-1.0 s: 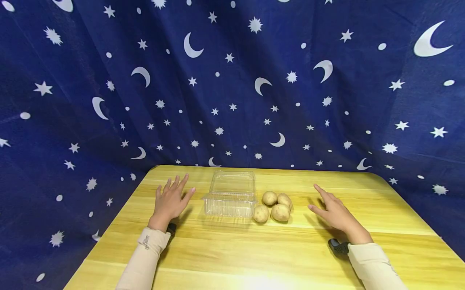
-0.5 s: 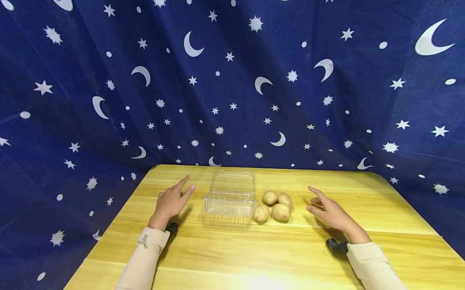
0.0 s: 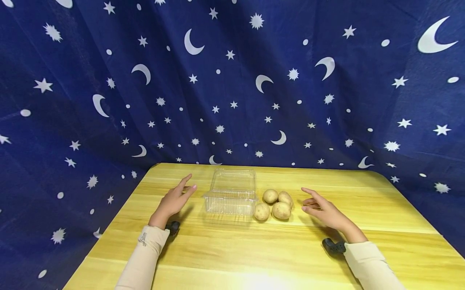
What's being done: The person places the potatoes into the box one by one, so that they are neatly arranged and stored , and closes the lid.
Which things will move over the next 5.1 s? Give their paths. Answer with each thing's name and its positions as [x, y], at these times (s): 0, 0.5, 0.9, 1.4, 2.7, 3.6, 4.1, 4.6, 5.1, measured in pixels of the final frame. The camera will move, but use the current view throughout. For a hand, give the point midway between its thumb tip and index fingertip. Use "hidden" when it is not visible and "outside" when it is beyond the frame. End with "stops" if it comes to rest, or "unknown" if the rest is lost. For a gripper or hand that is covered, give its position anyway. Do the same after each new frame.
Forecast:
left hand: [197, 181] [201, 184] [204, 187] [207, 189] [211, 192] [212, 197] [212, 203] stops
right hand: [309, 200] [303, 204] [298, 208] [295, 211] [288, 211] [290, 214] [290, 212] [292, 208] [290, 207]

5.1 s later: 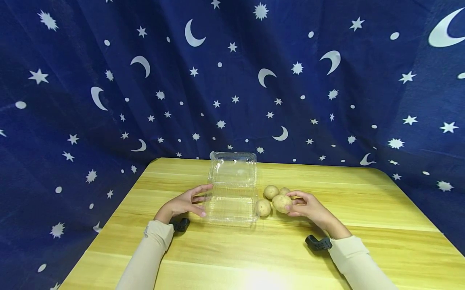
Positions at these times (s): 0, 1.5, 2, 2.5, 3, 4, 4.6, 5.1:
oval yellow potato: [282, 204] [269, 200] [262, 198] [258, 198] [253, 197] [242, 198] [236, 199] [230, 201]
right hand: [291, 204] [277, 200] [270, 199] [266, 199] [262, 198] [251, 199] [244, 200] [237, 202]

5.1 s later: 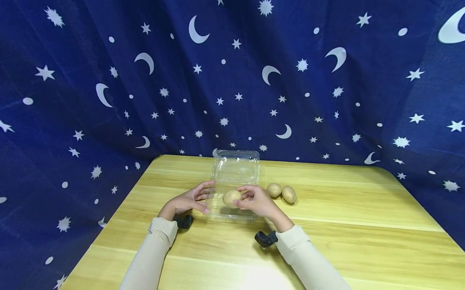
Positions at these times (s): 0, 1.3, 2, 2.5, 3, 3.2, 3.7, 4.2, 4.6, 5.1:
oval yellow potato: [232, 198] [222, 205] stops
right hand: [240, 200] [228, 206] [226, 209] [226, 209] [227, 209] [227, 210] [226, 209] [229, 205] [232, 203] [238, 201]

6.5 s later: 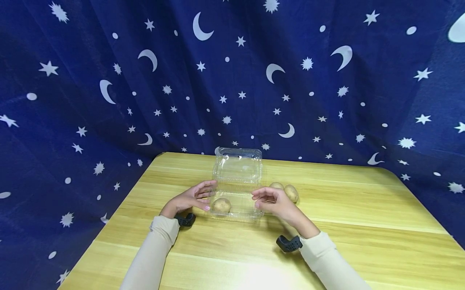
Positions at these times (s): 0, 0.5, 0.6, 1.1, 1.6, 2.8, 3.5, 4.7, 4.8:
round yellow potato: [268, 205] [268, 205] [268, 205] [268, 205] [268, 205] [268, 205] [270, 205] [273, 197] [273, 196]
right hand: [260, 201] [268, 198] [269, 198] [274, 199] [277, 203] [275, 206] [275, 207] [280, 200] [279, 199]

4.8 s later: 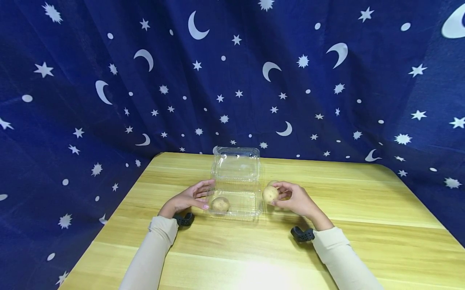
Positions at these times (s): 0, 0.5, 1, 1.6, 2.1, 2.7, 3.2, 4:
round yellow potato: [270, 194] [268, 194] [264, 194] [259, 192] [254, 190] [245, 190] [241, 191] [234, 190]
right hand: [277, 197] [275, 196] [271, 196] [265, 195] [260, 192] [252, 191] [247, 192] [240, 191]

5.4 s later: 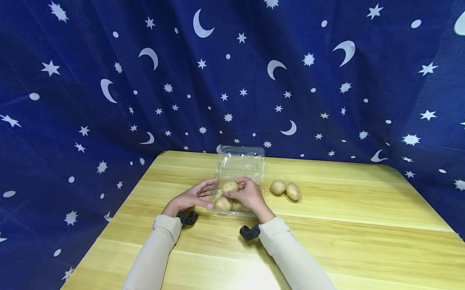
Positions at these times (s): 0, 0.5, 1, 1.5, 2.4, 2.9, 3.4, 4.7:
right hand: [236, 191] [234, 192] [232, 191] [233, 192] [235, 190] [237, 190] [241, 191] [254, 199]

